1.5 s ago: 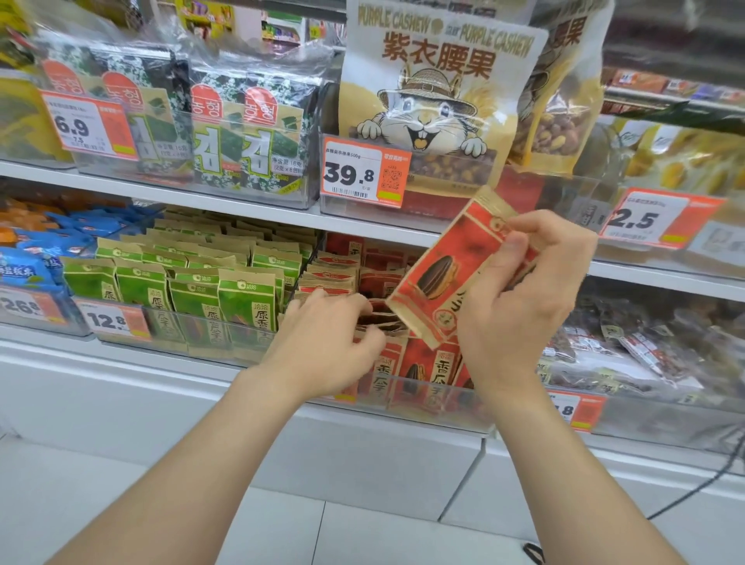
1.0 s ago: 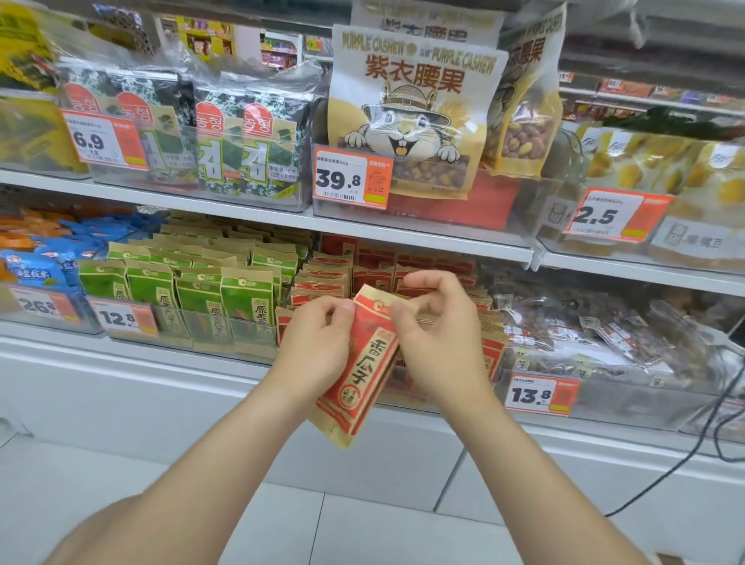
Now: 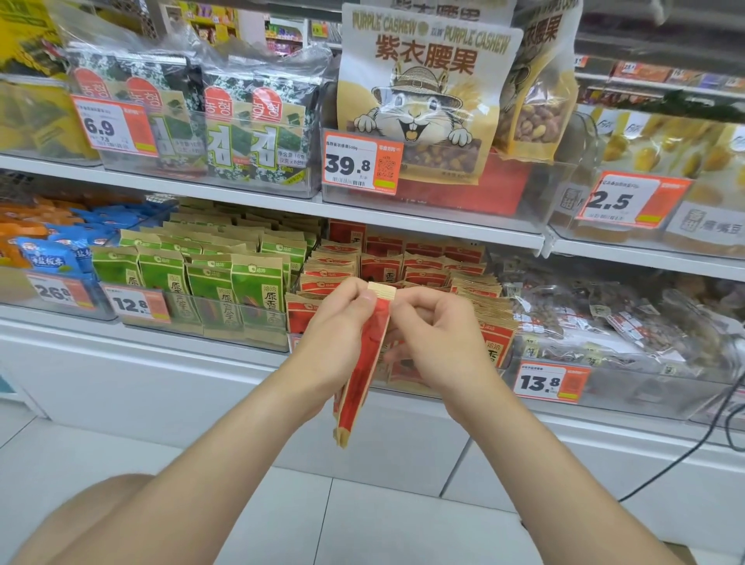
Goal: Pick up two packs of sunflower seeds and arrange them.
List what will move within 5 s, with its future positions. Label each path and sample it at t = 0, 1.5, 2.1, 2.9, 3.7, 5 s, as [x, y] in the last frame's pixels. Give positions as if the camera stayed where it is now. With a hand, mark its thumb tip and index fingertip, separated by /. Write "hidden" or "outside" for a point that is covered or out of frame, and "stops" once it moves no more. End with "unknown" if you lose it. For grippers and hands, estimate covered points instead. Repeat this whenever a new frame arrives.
red sunflower seed pack: [363, 359] [393, 290] [383, 313] [354, 394] [369, 351] [394, 318]
left hand: [370, 287]/[377, 317] [365, 293]/[369, 322] [356, 287]/[383, 286] [377, 337]/[364, 347] [388, 298]/[369, 307] [381, 295]/[374, 332]
right hand: [396, 305]/[375, 317] [385, 314]/[389, 333] [408, 288]/[430, 281] [393, 342]/[390, 362] [394, 309]/[385, 319] [399, 301]/[408, 313]

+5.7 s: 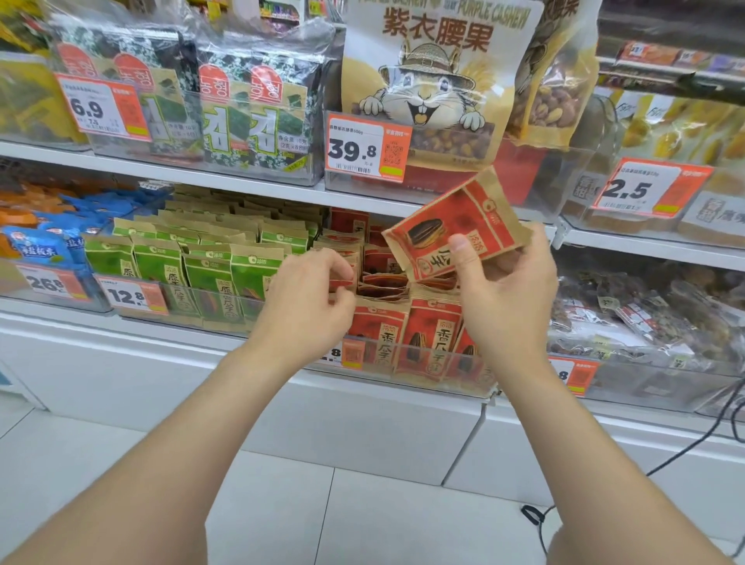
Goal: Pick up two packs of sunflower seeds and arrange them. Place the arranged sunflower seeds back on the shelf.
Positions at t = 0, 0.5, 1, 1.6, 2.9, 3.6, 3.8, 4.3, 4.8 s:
red sunflower seed pack: [454, 230] [404, 251] [402, 253] [385, 278] [379, 281] hidden hidden hidden hidden
red sunflower seed pack: hidden hidden hidden hidden hidden hidden [377, 271] [405, 235] [416, 276]
left hand: [343, 288]/[354, 279] [374, 317]/[369, 299] [372, 318]/[366, 309] [374, 306]/[379, 290] [360, 296]/[363, 293] [369, 309]/[370, 287] [369, 310]/[371, 286] [354, 276]/[362, 261] [342, 235]/[368, 246]
right hand: [459, 235]/[483, 241] [411, 252]/[420, 234] [416, 254]/[428, 243] [394, 261]/[374, 259] [391, 261]/[376, 264] [386, 278]/[387, 270] [395, 261]/[387, 265] [436, 215]/[430, 219] [468, 226]/[468, 214]

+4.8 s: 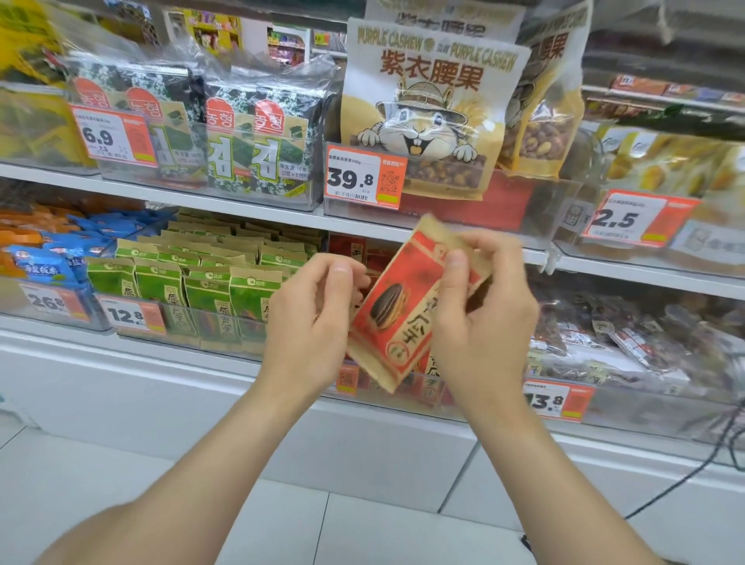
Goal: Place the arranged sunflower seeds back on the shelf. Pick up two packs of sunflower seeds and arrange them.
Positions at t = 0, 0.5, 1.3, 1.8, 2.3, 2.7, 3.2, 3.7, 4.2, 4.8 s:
red sunflower seed pack: [410, 303] [357, 355] [367, 373] [372, 347] [388, 317] [380, 308] [374, 297] [338, 309] [344, 300] [361, 311]
left hand: [338, 262]/[363, 273] [320, 305]/[335, 297] [372, 302]/[398, 327] [374, 284]/[384, 323] [397, 320]/[374, 339] [376, 301]/[365, 350] [394, 309]/[362, 328] [371, 302]/[324, 282] [374, 309]/[338, 279] [334, 294]/[314, 246]
right hand: [460, 255]/[459, 244] [389, 331]/[366, 340] [388, 316]/[389, 345] [380, 337]/[384, 336] [394, 331]/[397, 327] [397, 324]/[393, 350] [401, 326]/[415, 357] [387, 337]/[382, 360] [374, 367]/[379, 377] [377, 364]/[404, 320]

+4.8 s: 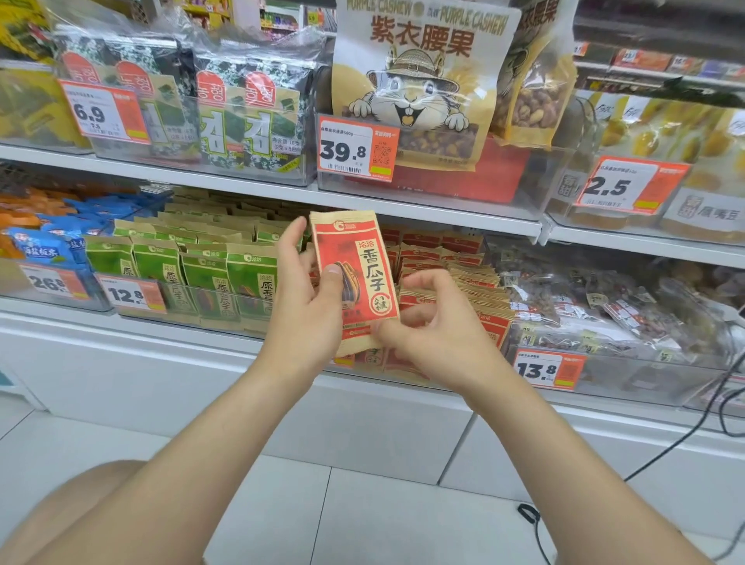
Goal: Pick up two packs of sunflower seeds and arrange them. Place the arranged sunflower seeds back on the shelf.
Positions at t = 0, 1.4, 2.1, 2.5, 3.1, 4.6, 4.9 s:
red sunflower seed pack: [355, 280] [370, 298] [385, 275] [383, 272] [406, 274] [377, 247] [376, 252]
left hand: [328, 263]/[308, 217] [347, 259]/[357, 259] [374, 279]/[372, 312] [365, 278]/[372, 312] [388, 296]/[375, 335] [354, 277]/[353, 286] [353, 274]/[350, 285]
right hand: [371, 330]/[398, 289] [365, 320]/[378, 270] [384, 286]/[396, 305] [379, 295]/[385, 319] [360, 343]/[436, 229] [403, 244]/[390, 231] [403, 249]/[385, 237]

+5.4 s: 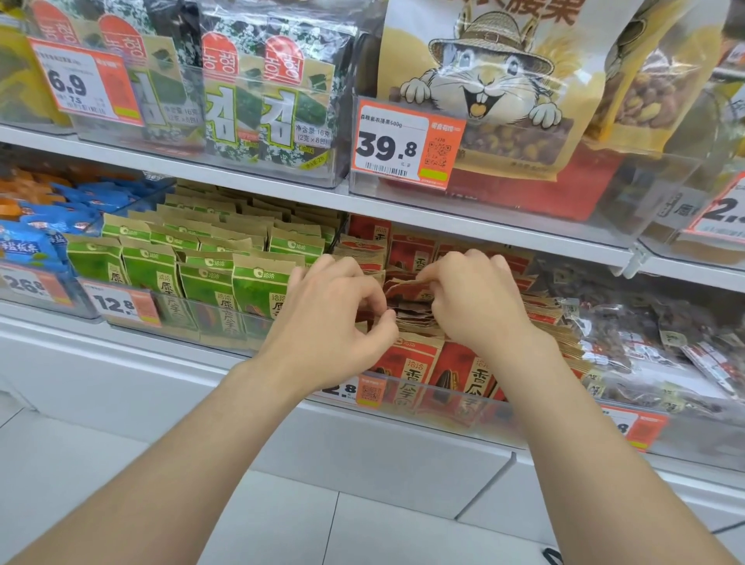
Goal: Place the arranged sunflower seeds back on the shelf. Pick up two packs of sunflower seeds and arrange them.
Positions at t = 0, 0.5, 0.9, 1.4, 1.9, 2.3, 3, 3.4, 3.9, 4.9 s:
red sunflower seed pack: hidden hidden hidden hidden hidden hidden [398, 271] [425, 261] [438, 293] [466, 398]
left hand: [394, 309]/[386, 319] [395, 311]/[385, 320] [395, 311]/[385, 319] [400, 327]/[386, 320] [393, 342]/[385, 313] [394, 341]/[385, 313] [394, 340]/[385, 312] [396, 311]/[389, 317] [420, 282]/[438, 261] [476, 305]/[470, 326]
right hand: [441, 280]/[417, 270] [420, 287]/[418, 279] [414, 297]/[413, 285] [407, 295]/[416, 274] [420, 283]/[410, 271] [401, 278]/[418, 305] [409, 267]/[410, 293] [472, 264]/[448, 249] [515, 306]/[490, 306] [491, 327]/[460, 336]

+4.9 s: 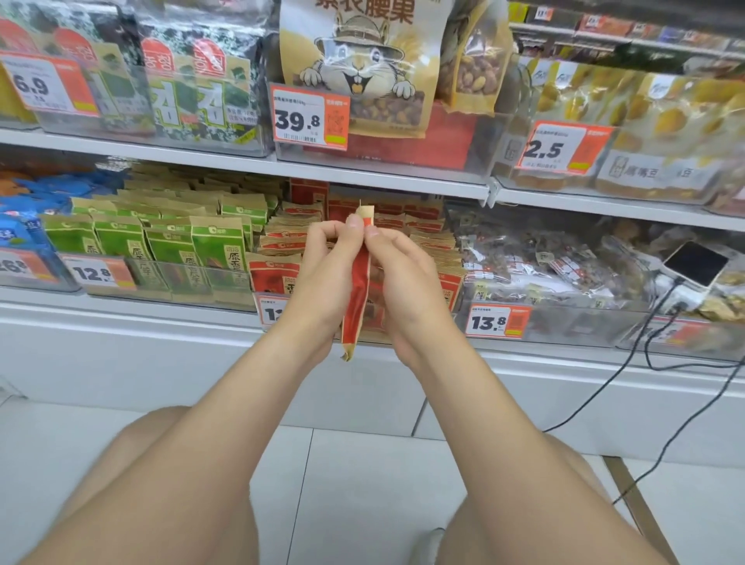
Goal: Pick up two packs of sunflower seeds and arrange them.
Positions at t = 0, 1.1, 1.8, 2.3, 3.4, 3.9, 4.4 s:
red sunflower seed pack: [357, 283] [340, 292] [334, 258] [325, 258] [339, 311] [334, 340] [340, 356]
left hand: [352, 218]/[358, 237] [325, 270]/[337, 300] [336, 277]/[330, 315] [311, 267]/[312, 307] [313, 286]/[325, 277] [341, 303]/[318, 301] [333, 287]/[328, 316]
right hand: [366, 233]/[351, 244] [348, 265]/[339, 293] [347, 259]/[346, 303] [332, 282]/[326, 312] [363, 283]/[356, 279] [353, 288]/[360, 323] [362, 294]/[362, 315]

